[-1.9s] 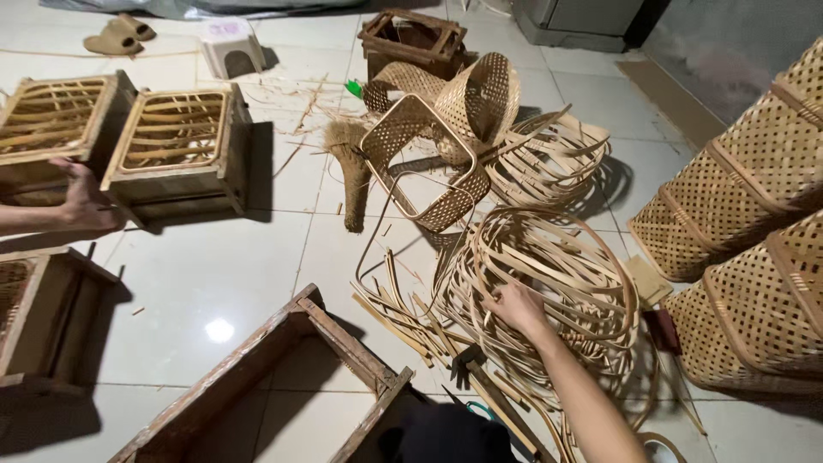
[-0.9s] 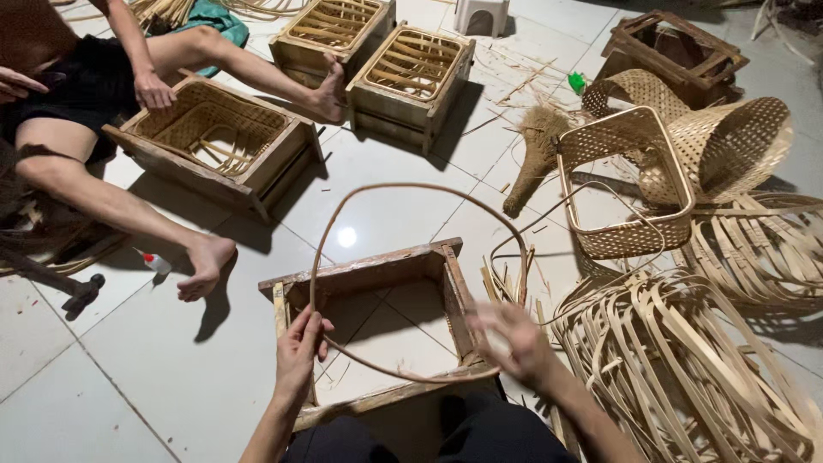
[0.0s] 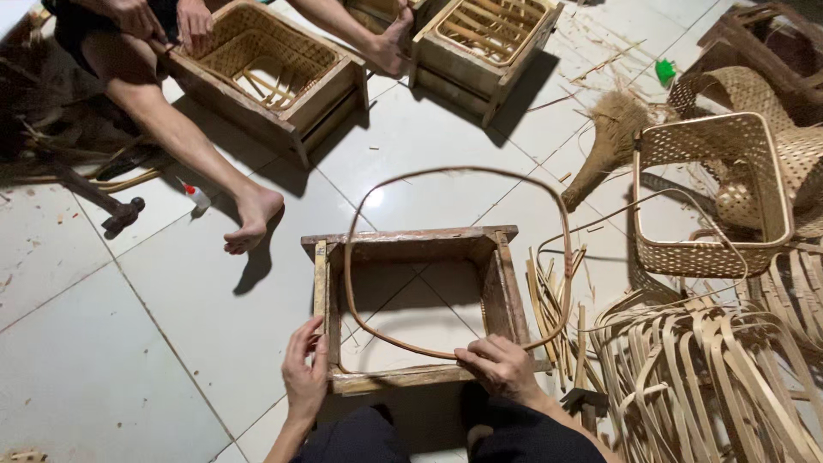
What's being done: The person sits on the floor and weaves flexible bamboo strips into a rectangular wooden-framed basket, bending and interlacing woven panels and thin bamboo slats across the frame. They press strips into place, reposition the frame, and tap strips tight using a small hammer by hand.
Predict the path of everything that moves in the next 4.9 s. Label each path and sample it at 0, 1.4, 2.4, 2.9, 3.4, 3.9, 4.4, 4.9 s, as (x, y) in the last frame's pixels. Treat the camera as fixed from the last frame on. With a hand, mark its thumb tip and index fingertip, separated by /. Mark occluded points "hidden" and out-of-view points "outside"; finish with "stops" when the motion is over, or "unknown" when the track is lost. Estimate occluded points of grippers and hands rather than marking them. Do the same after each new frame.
bent bamboo hoop: (458, 262) (444, 259) (416, 287) (414, 291) (414, 301) (404, 314) (406, 308) (407, 305)
rectangular wooden mold frame: (420, 306) (421, 311) (415, 314) (408, 313) (408, 315) (398, 321) (401, 315) (402, 313)
left hand: (324, 337)/(319, 316) (326, 348)/(310, 322) (358, 404)/(343, 363) (354, 399)/(339, 376) (354, 402)/(339, 374) (351, 408)/(332, 384) (353, 406)/(338, 379) (355, 405)/(337, 377)
right hand: (463, 359)/(457, 349) (457, 357)/(462, 352) (436, 366)/(436, 357) (485, 321)/(496, 295) (505, 351)/(510, 323) (501, 374)/(497, 362) (496, 360)/(499, 362) (509, 308)/(500, 294)

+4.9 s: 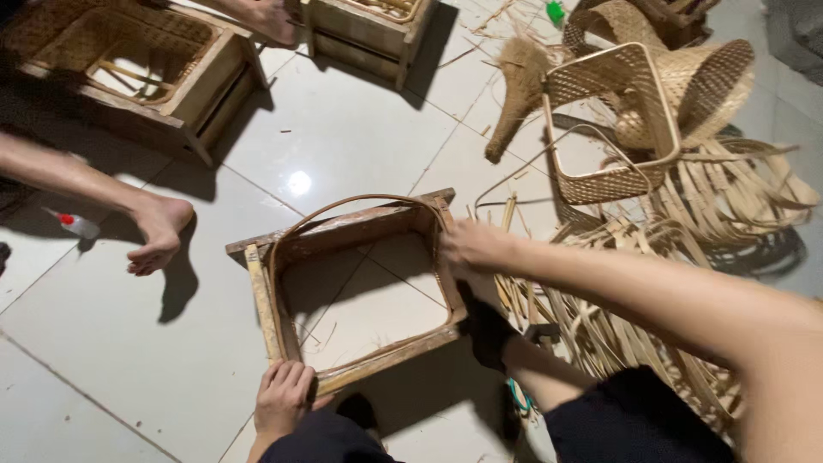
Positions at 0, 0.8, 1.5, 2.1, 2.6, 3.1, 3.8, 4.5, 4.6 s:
bent bamboo hoop: (363, 283) (365, 288) (367, 289) (361, 286) (361, 288) (362, 285) (363, 293) (343, 299) (346, 297)
rectangular wooden mold frame: (359, 292) (365, 292) (365, 291) (360, 290) (360, 295) (361, 291) (361, 295) (340, 299) (344, 298)
left hand: (331, 394)/(306, 372) (274, 278)/(260, 283) (310, 247)/(310, 234) (354, 219)/(356, 220) (363, 231)/(357, 204) (388, 227)/(359, 213) (376, 321)/(370, 307) (362, 364)/(366, 366) (361, 368)/(362, 371)
right hand: (461, 262)/(451, 250) (370, 224)/(348, 222) (361, 228)/(346, 221) (445, 220)/(427, 186) (440, 219)/(432, 182) (390, 360)/(389, 353) (484, 293)/(469, 282) (537, 393)/(540, 381) (532, 400)/(539, 384)

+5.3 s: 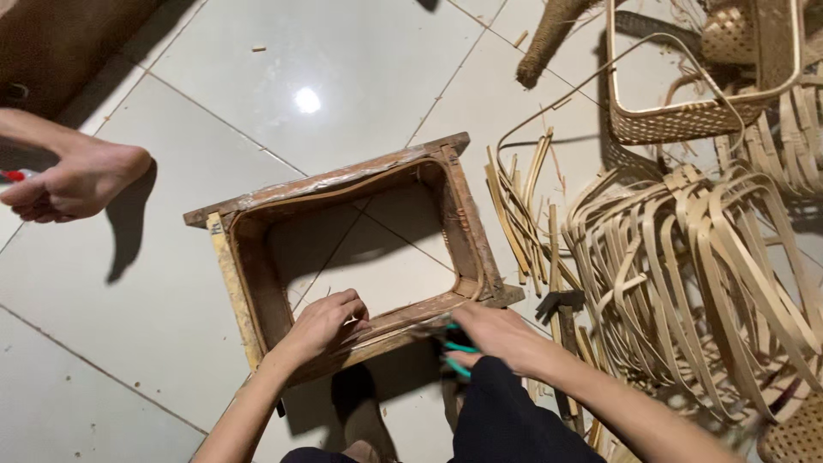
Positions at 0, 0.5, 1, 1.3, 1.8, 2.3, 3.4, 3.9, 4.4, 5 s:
bent bamboo hoop: (358, 255) (356, 257) (356, 256) (357, 256) (362, 253) (362, 253) (341, 266) (340, 259) (346, 261) (327, 263)
rectangular wooden mold frame: (358, 260) (355, 260) (355, 260) (356, 260) (359, 257) (364, 255) (338, 267) (337, 261) (343, 263) (346, 282)
teal-handled scissors: (455, 347) (421, 331) (411, 329) (405, 332) (471, 292) (535, 359) hidden (567, 424) stops
left hand: (367, 325)/(360, 317) (362, 319)/(359, 314) (365, 318)/(362, 312) (366, 317)/(363, 311) (379, 384)/(377, 368) (281, 375)/(279, 360) (334, 204)/(337, 176) (401, 330)/(404, 320) (403, 328)/(407, 314) (350, 327)/(352, 304)
right hand: (455, 357)/(462, 324) (405, 348)/(439, 315) (401, 348)/(431, 318) (396, 351)/(421, 316) (454, 288)/(457, 292) (530, 358)/(541, 349) (458, 332)/(457, 307) (455, 318)/(452, 308) (503, 299)/(499, 274) (796, 302)/(803, 295)

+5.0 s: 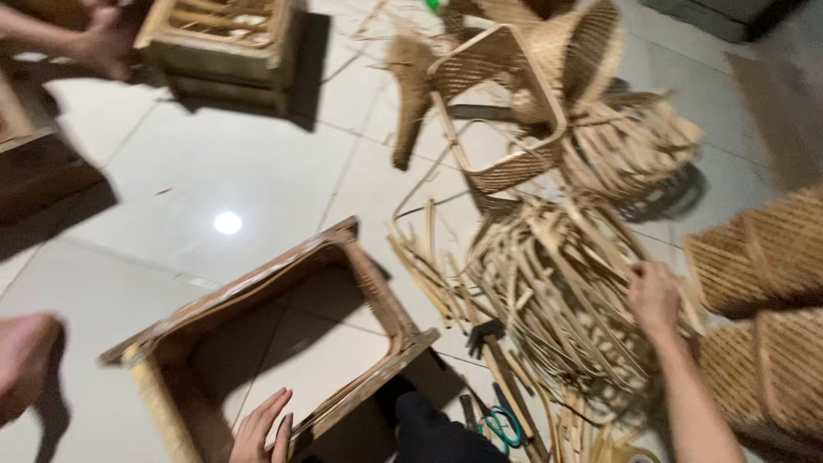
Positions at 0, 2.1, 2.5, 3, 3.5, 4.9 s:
woven bamboo panel loop: hidden hidden (46, 333) (323, 290) (311, 327) (330, 372)
right hand: (628, 271)/(630, 265) (309, 321)/(275, 293) (197, 423)/(89, 372) (438, 216)/(430, 211) (472, 178)/(459, 132) (340, 382)/(323, 370)

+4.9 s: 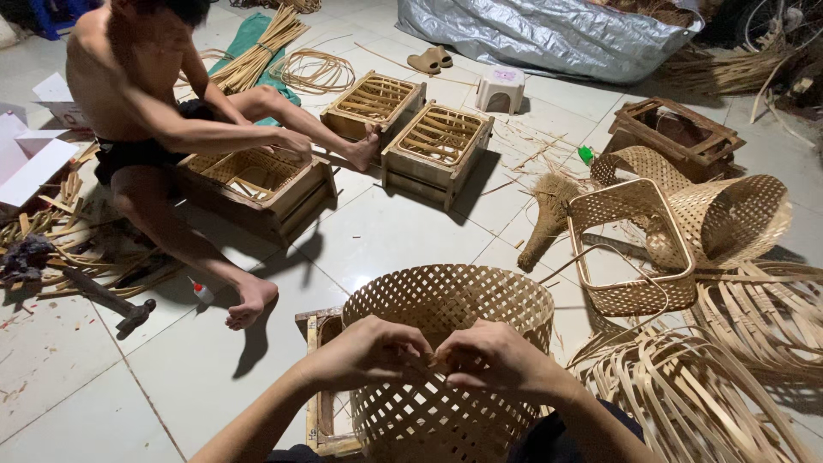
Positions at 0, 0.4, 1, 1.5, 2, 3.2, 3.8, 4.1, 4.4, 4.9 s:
left hand: (413, 379)/(431, 362) (419, 382)/(435, 366) (413, 384)/(426, 363) (423, 388)/(434, 363) (421, 381)/(428, 364) (435, 383)/(442, 359) (431, 385)/(446, 370) (436, 383)/(435, 363) (437, 382)/(441, 371) (434, 383)/(431, 375)
right hand: (448, 375)/(441, 362) (446, 359)/(445, 356) (451, 362)/(446, 359) (458, 354)/(451, 348) (458, 360)/(468, 357) (454, 377)/(457, 361) (462, 380)/(461, 368) (454, 374)/(447, 355) (453, 367)/(453, 361) (459, 368)/(451, 359)

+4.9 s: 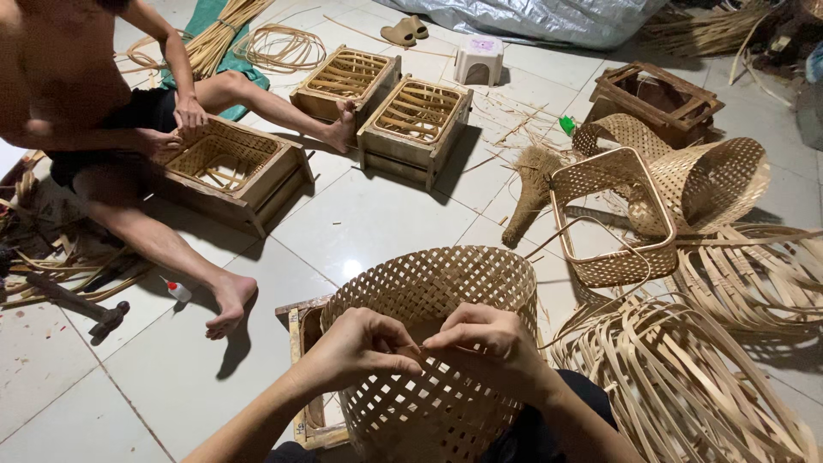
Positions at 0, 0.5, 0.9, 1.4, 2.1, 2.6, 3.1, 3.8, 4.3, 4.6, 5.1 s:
woven bamboo panel loop: (430, 347) (421, 341) (388, 316) (374, 334) (369, 330) (366, 309) (345, 352) (394, 345) (396, 360) (391, 371) (388, 361)
left hand: (414, 371)/(412, 362) (371, 350)/(379, 338) (313, 377)/(335, 305) (337, 406)/(343, 397) (346, 313)/(347, 292) (183, 318)/(212, 296) (175, 362)/(191, 340) (313, 349)/(312, 330) (322, 355)/(310, 348) (329, 352)/(309, 361) (370, 357)/(368, 332)
right hand: (439, 354)/(431, 346) (480, 340)/(464, 294) (390, 371)/(379, 367) (386, 264)/(376, 250) (388, 311)/(368, 300) (374, 299)/(375, 302) (378, 332)/(364, 329) (412, 329)/(398, 330) (408, 345)/(400, 345) (394, 362)/(387, 359) (389, 358)/(385, 352)

